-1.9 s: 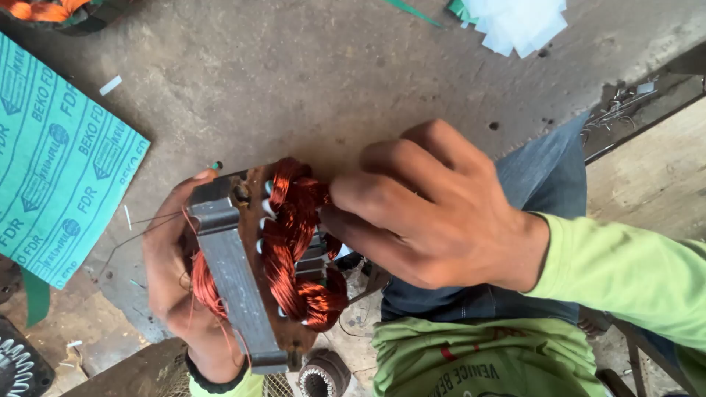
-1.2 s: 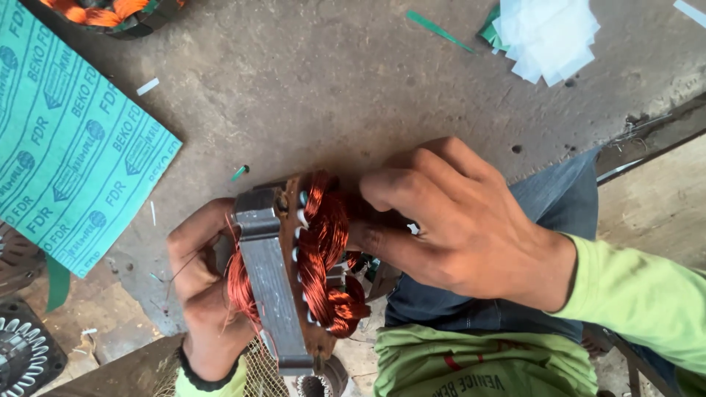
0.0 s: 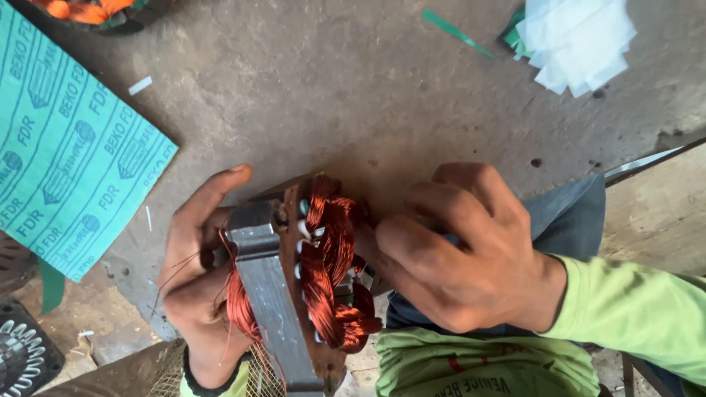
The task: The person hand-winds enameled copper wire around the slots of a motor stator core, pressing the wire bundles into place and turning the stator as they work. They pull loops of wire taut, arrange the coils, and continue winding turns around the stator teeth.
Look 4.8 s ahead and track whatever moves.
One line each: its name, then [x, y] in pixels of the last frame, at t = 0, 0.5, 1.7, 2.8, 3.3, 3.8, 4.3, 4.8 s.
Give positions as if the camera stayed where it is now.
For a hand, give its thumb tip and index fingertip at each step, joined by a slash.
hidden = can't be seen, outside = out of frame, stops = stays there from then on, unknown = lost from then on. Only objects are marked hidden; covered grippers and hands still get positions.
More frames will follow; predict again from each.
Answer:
motor stator with copper windings: [293, 281] [292, 286] [285, 271] [304, 268] [293, 254] [294, 254] [298, 252] [301, 255]
small bunch of white insulation papers: hidden hidden hidden hidden hidden [573, 76] [566, 122] [592, 107]
left hand: [285, 241]/[264, 208] [300, 271]/[280, 238] [353, 311]/[260, 217] [316, 292]/[300, 242] [318, 258]/[286, 217] [313, 251]/[278, 208] [318, 269]/[282, 220] [317, 269]/[293, 229]
right hand: [366, 243]/[375, 231] [365, 259]/[354, 240] [413, 268]/[418, 255] [353, 265]/[305, 168] [627, 157]/outside [558, 235]/[584, 117] [546, 199]/[553, 119] [539, 230]/[557, 127]

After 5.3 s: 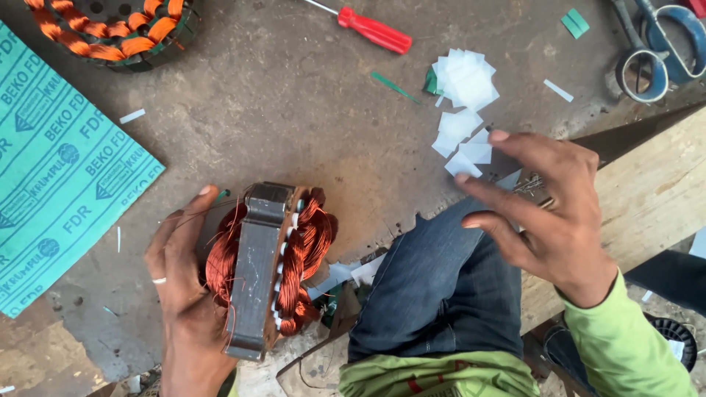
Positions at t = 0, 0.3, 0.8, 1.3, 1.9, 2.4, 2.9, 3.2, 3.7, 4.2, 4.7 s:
motor stator with copper windings: [269, 265] [271, 263] [287, 245] [271, 254] [270, 257] [268, 259] [268, 262] [262, 264] [263, 266] [261, 265] [253, 262]
small white insulation paper piece: [462, 167] [451, 195] [445, 188] [446, 199] hidden hidden hidden hidden hidden hidden hidden
left hand: [286, 280]/[261, 236] [285, 278]/[260, 231] [289, 283]/[270, 234] [284, 285]/[263, 240] [280, 283]/[256, 240] [283, 276]/[247, 232] [281, 281]/[254, 241] [280, 276]/[245, 232] [277, 278]/[247, 236] [225, 363]/[144, 283] [218, 339]/[166, 269]
right hand: [456, 229]/[459, 189] [459, 209]/[459, 206] [460, 192]/[442, 176] [475, 184]/[443, 182] [345, 269]/[327, 258] [338, 274]/[327, 261] [336, 265]/[332, 257] [336, 268]/[326, 258] [329, 271]/[319, 253] [344, 267]/[329, 254] [345, 263]/[321, 246]

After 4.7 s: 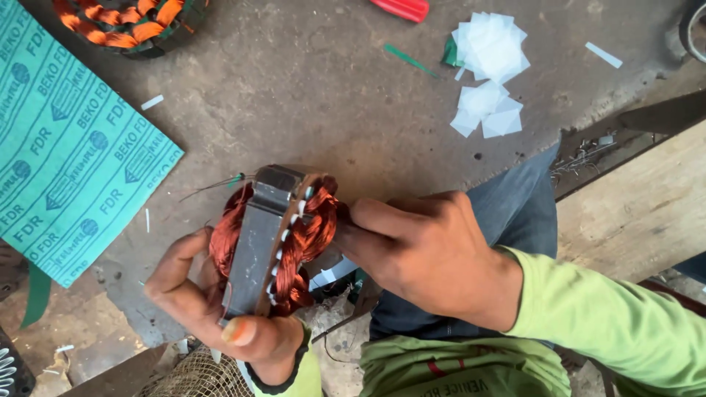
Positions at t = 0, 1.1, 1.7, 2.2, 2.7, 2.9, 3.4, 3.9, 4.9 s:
motor stator with copper windings: [271, 243] [277, 235] [318, 217] [331, 204] [329, 209] [334, 207] [337, 200] [337, 202] [306, 275]
left hand: [232, 317]/[191, 244] [246, 316]/[206, 234] [358, 169]/[244, 104] [393, 188]/[301, 77] [397, 225]/[349, 150] [398, 209]/[342, 124] [393, 205]/[327, 141] [403, 206]/[325, 177] [372, 311]/[233, 196]
right hand: [365, 247]/[341, 230] [373, 250]/[340, 235] [386, 311]/[373, 277] [360, 315]/[346, 242] [340, 267]/[336, 265] [367, 268]/[364, 268] [368, 239]/[362, 230] [366, 254]/[377, 243] [351, 393]/[372, 318]

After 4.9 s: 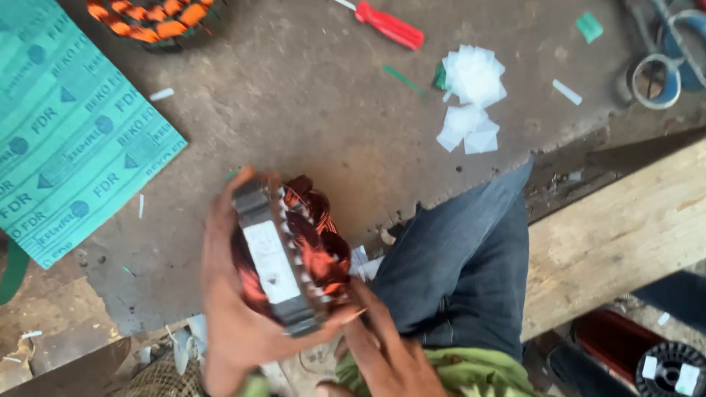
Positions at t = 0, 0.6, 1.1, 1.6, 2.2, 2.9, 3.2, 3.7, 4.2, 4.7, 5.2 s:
motor stator with copper windings: [285, 251] [277, 251] [273, 241] [268, 239] [264, 237] [272, 246] [272, 248] [264, 237] [269, 229] [274, 230] [266, 236]
left hand: [347, 289]/[218, 174] [292, 289]/[248, 245] [256, 270]/[240, 270] [295, 303]/[259, 274] [268, 242]/[250, 209] [270, 242]/[258, 218] [281, 263]/[260, 222] [253, 224]/[253, 202] [286, 237]/[277, 200] [290, 235]/[285, 206] [291, 246]/[281, 199]
right hand: [326, 380]/[348, 304] [356, 259]/[331, 247] [361, 234]/[332, 210] [371, 215]/[354, 213] [334, 225]/[309, 214] [362, 222]/[334, 217] [385, 223]/[347, 220] [352, 234]/[315, 223] [348, 236]/[329, 225] [353, 234]/[330, 213] [355, 232]/[329, 208]

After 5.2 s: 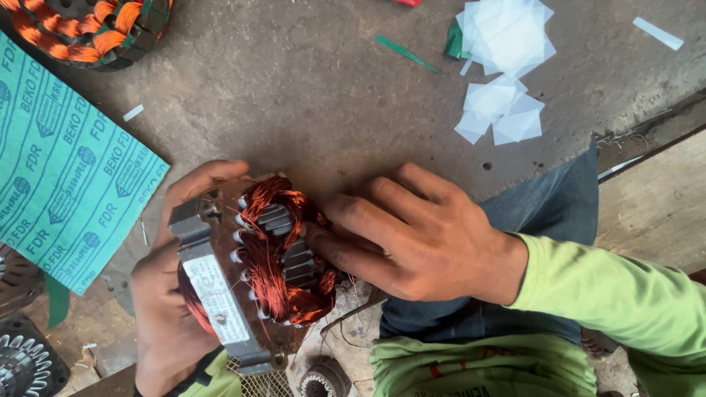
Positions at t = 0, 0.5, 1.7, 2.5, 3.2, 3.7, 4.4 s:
motor stator with copper windings: [249, 271] [255, 271] [252, 276] [268, 273] [261, 271] [265, 282] [259, 281]
left hand: [281, 274]/[264, 224] [241, 251]/[215, 234] [254, 269]/[229, 243] [277, 270]/[251, 240] [271, 264]/[252, 234] [278, 287]/[258, 230] [185, 260]/[234, 203]
right hand: [350, 254]/[317, 231] [343, 257]/[312, 239] [336, 253]/[329, 238] [355, 246]/[320, 224] [356, 253]/[324, 227] [373, 259]/[293, 252] [348, 238]/[311, 218]

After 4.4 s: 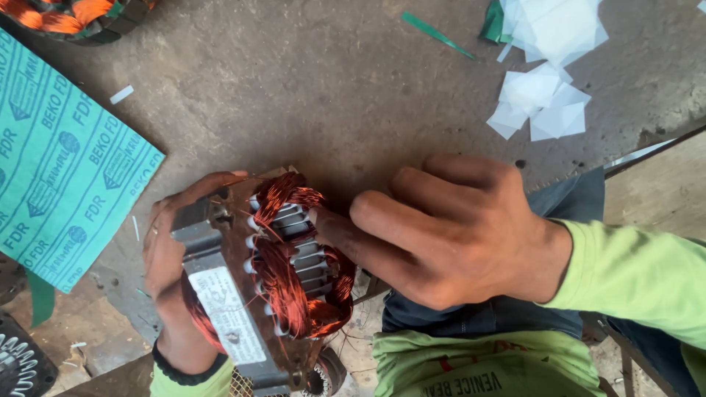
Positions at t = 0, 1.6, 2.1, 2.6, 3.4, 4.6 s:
motor stator with copper windings: [263, 280] [268, 270] [279, 254] [270, 269] [278, 262] [278, 282]
red-handled screwdriver: hidden hidden [514, 310] [360, 321] [390, 308] [396, 330]
left hand: [179, 258]/[231, 193] [280, 333]/[245, 285] [248, 277]/[246, 257] [271, 283]/[254, 237] [268, 294]/[252, 252] [275, 295]/[268, 255]

